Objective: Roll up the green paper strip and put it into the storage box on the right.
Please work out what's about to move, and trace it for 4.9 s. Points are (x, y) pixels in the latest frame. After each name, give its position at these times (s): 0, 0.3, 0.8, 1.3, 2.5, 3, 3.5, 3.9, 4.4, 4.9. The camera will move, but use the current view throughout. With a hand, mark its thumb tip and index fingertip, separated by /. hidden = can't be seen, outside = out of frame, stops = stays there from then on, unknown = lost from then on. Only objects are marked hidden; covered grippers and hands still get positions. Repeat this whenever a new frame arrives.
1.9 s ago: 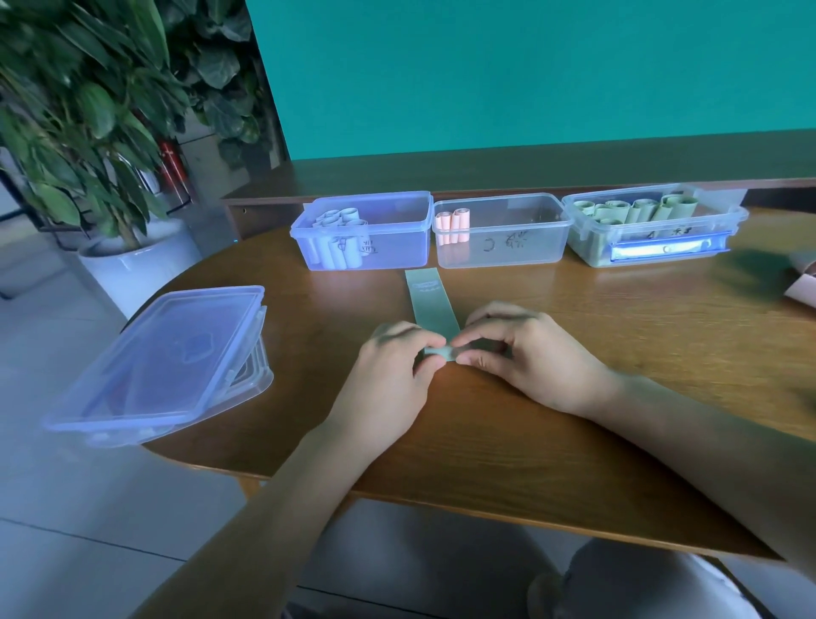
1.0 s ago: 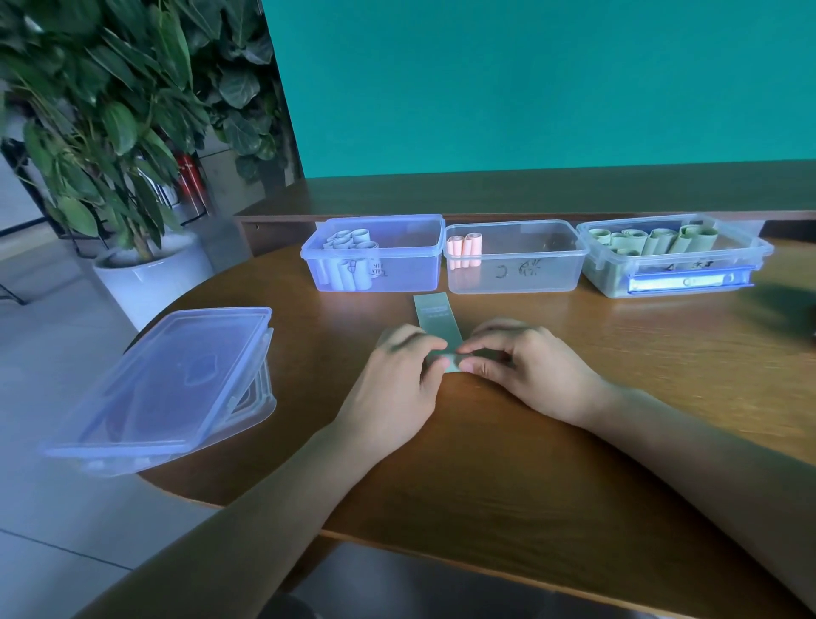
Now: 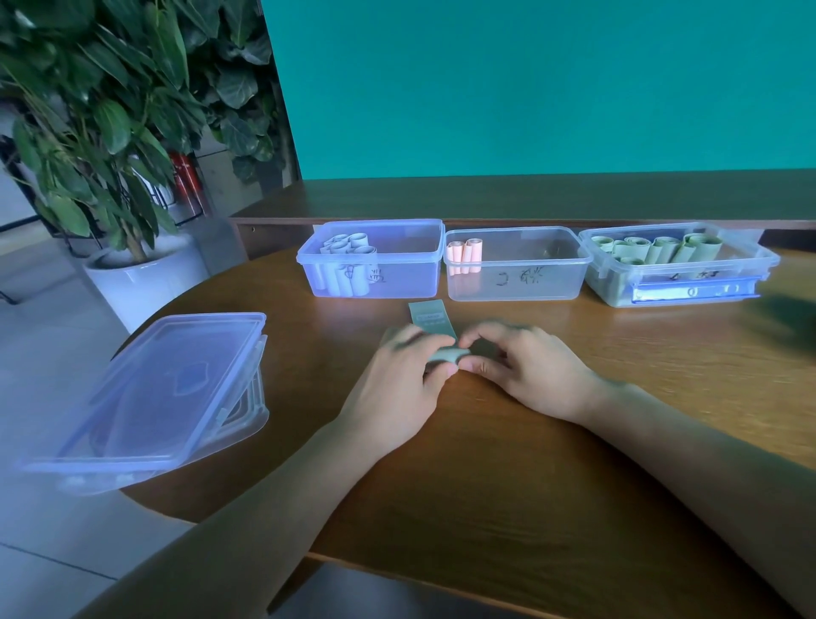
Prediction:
green paper strip: (436, 329) (438, 330) (438, 344) (435, 340) (432, 332) (435, 322) (428, 307) (424, 303) (469, 312) (671, 250)
left hand: (449, 357)/(450, 333) (444, 359)/(451, 342) (437, 374)/(444, 357) (433, 362)/(440, 339) (427, 339)/(425, 312) (420, 316)/(422, 303) (430, 316)/(427, 286) (421, 309)/(422, 286) (457, 309)/(461, 299) (630, 250)/(635, 240)
right hand: (463, 360)/(462, 345) (463, 360)/(463, 345) (454, 381)/(455, 362) (456, 365)/(451, 360) (447, 343)/(439, 319) (444, 328)/(437, 308) (439, 313)/(435, 284) (439, 308)/(434, 286) (484, 313)/(474, 300) (703, 239)/(687, 238)

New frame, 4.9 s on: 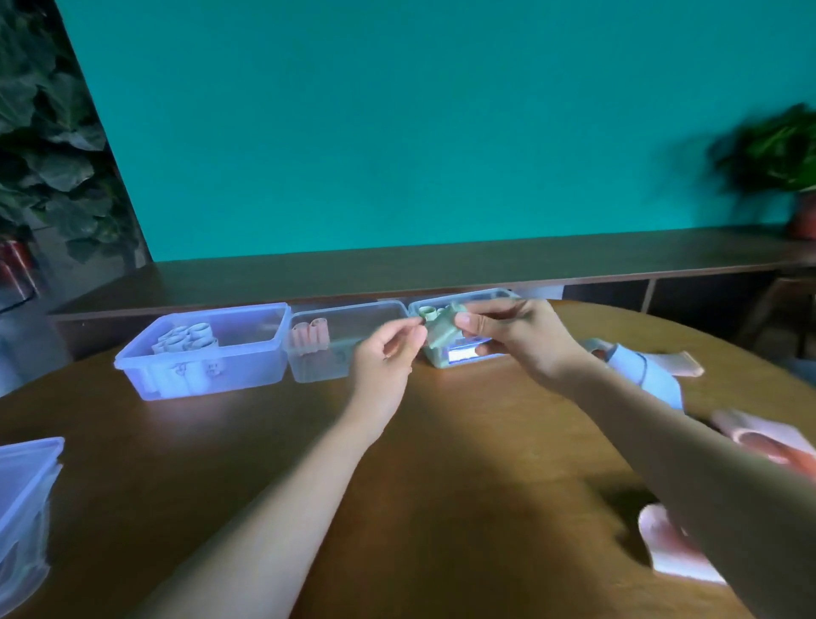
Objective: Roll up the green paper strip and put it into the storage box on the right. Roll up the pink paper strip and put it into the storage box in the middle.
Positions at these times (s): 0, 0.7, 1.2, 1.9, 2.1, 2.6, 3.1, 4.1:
green paper strip: (444, 327) (467, 311) (452, 324) (454, 325) (454, 324) hidden hidden hidden
pink paper strip: (676, 546) (676, 546) (676, 546) (676, 546) (676, 546) (676, 546) (676, 546) (514, 455)
left hand: (418, 329)/(422, 319) (435, 330)/(431, 317) (429, 328)/(427, 320) (433, 330)/(435, 332) (433, 331)/(436, 333) (439, 331)/(441, 326) (626, 434)/(610, 421) (495, 413)/(507, 409)
right hand: (460, 318)/(455, 316) (465, 298)/(473, 302) (448, 317)/(456, 313) (452, 321)/(453, 316) (454, 320)/(454, 314) (479, 300)/(482, 296) (622, 392)/(626, 392) (603, 445)/(595, 408)

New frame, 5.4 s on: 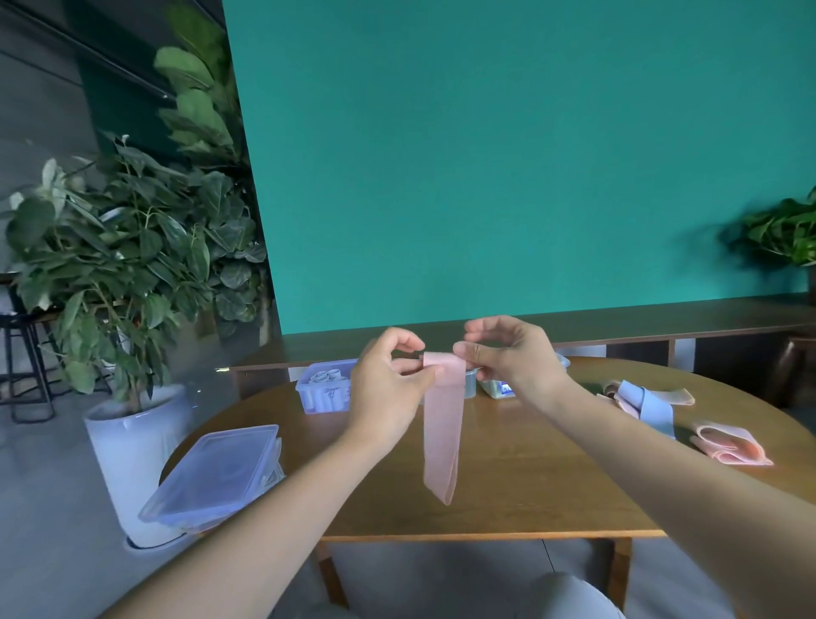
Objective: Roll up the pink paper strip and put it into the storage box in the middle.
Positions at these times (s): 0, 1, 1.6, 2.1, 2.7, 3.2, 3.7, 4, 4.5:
pink paper strip: (442, 424) (428, 423) (433, 460) (424, 480) (428, 488) (423, 474) (421, 469) (421, 469) (416, 458)
left hand: (437, 368)/(421, 348) (435, 360)/(429, 332) (418, 337)/(418, 333) (408, 400)/(407, 397) (406, 408)/(406, 408) (405, 401)/(404, 400) (389, 407)/(385, 404) (389, 426)/(386, 420) (423, 506)/(423, 499)
right hand: (457, 350)/(466, 335) (440, 332)/(446, 327) (440, 333)/(443, 332) (422, 396)/(423, 396) (418, 404)/(418, 405) (420, 404)/(421, 406) (421, 413)/(425, 410) (425, 442)/(426, 430) (440, 511)/(436, 500)

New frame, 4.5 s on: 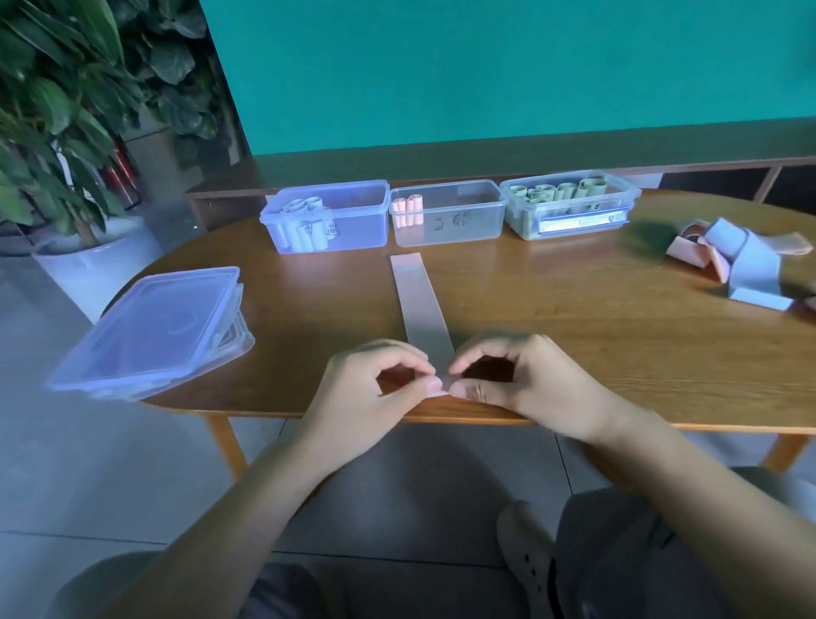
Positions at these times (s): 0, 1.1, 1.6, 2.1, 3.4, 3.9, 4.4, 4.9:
pink paper strip: (423, 319) (423, 321) (421, 316) (421, 315) (420, 309) (418, 309) (418, 306) (418, 302)
left hand: (432, 383)/(431, 374) (430, 375)/(416, 378) (441, 391)/(435, 387) (436, 372)/(425, 375) (434, 366)/(432, 365) (426, 358)/(431, 359) (432, 354)/(433, 351) (432, 352)/(434, 345)
right hand: (456, 391)/(450, 375) (451, 380)/(466, 381) (452, 394)/(444, 391) (446, 379)/(454, 381) (449, 368)/(446, 376) (445, 368)/(437, 368) (444, 353)/(440, 351) (448, 346)/(438, 349)

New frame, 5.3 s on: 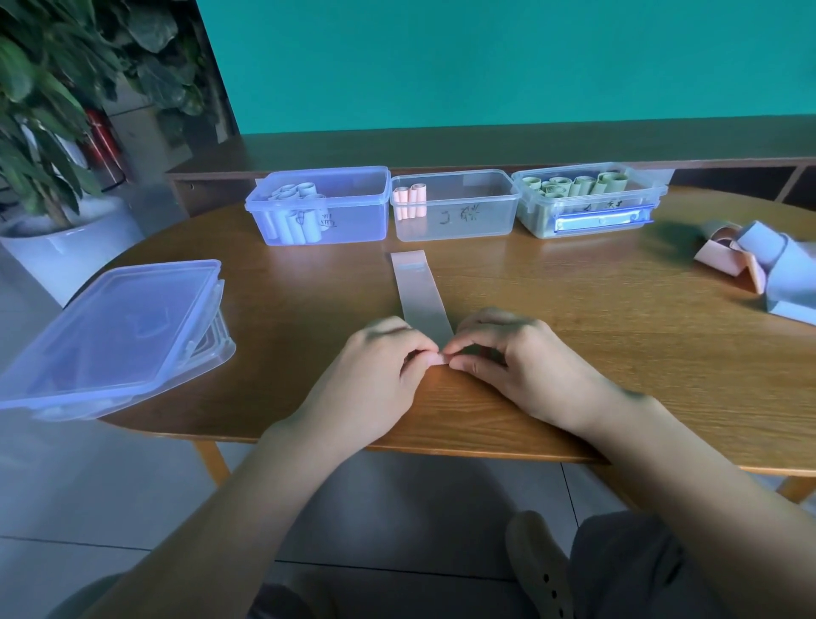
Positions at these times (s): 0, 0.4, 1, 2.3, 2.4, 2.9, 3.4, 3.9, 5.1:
pink paper strip: (422, 305) (421, 302) (419, 290) (412, 274) (412, 274) (410, 271) (410, 272) (408, 265) (402, 251)
left hand: (432, 348)/(437, 347) (433, 355)/(431, 343) (428, 332)/(430, 329) (417, 308)/(417, 299) (414, 302)/(415, 296) (413, 301)/(408, 283) (399, 279)/(399, 274) (400, 265)/(406, 263) (396, 255)/(399, 244)
right hand: (455, 360)/(445, 354) (455, 343)/(444, 344) (450, 336)/(435, 329) (438, 301)/(425, 301) (438, 297)/(426, 295) (433, 294)/(424, 288) (432, 290)/(421, 279) (426, 276)/(415, 266) (417, 253)/(409, 242)

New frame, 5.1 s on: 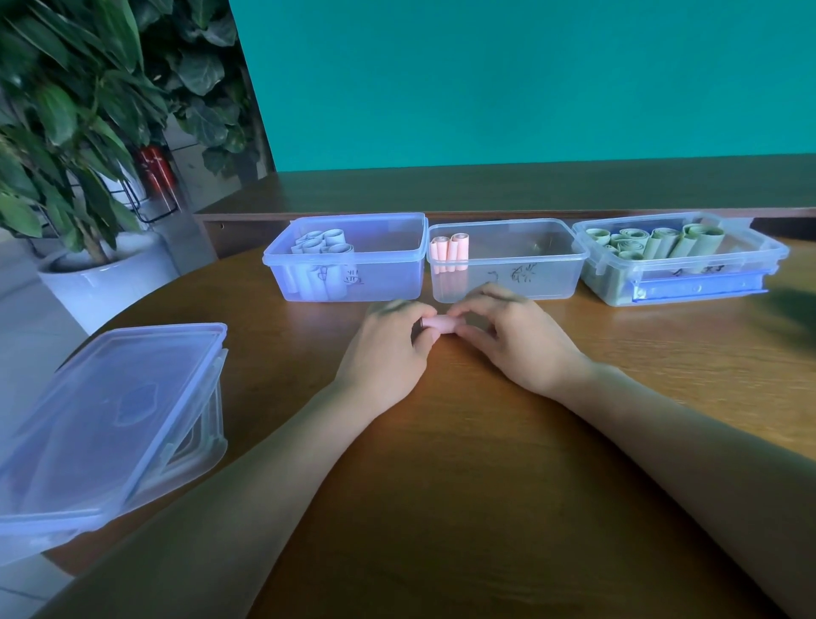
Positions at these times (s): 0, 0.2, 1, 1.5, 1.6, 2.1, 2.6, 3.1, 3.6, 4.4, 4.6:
pink paper strip: (440, 324) (440, 316) (450, 309) (508, 264) (505, 240) (485, 246) (477, 252) stops
left hand: (431, 325)/(435, 310) (431, 318)/(434, 295) (458, 314)/(446, 302) (512, 273)/(494, 254) (503, 256)/(481, 236) (457, 251)/(446, 249) (463, 251)/(456, 258) (468, 253)/(457, 253) (477, 254)/(465, 245) outside outside
right hand: (458, 324)/(449, 308) (456, 325)/(445, 303) (469, 306)/(463, 289) (531, 259)/(528, 252) (522, 231)/(522, 224) (495, 234)/(495, 235) (481, 236)/(489, 231) (483, 248)/(484, 235) (525, 227)/(528, 220) outside outside

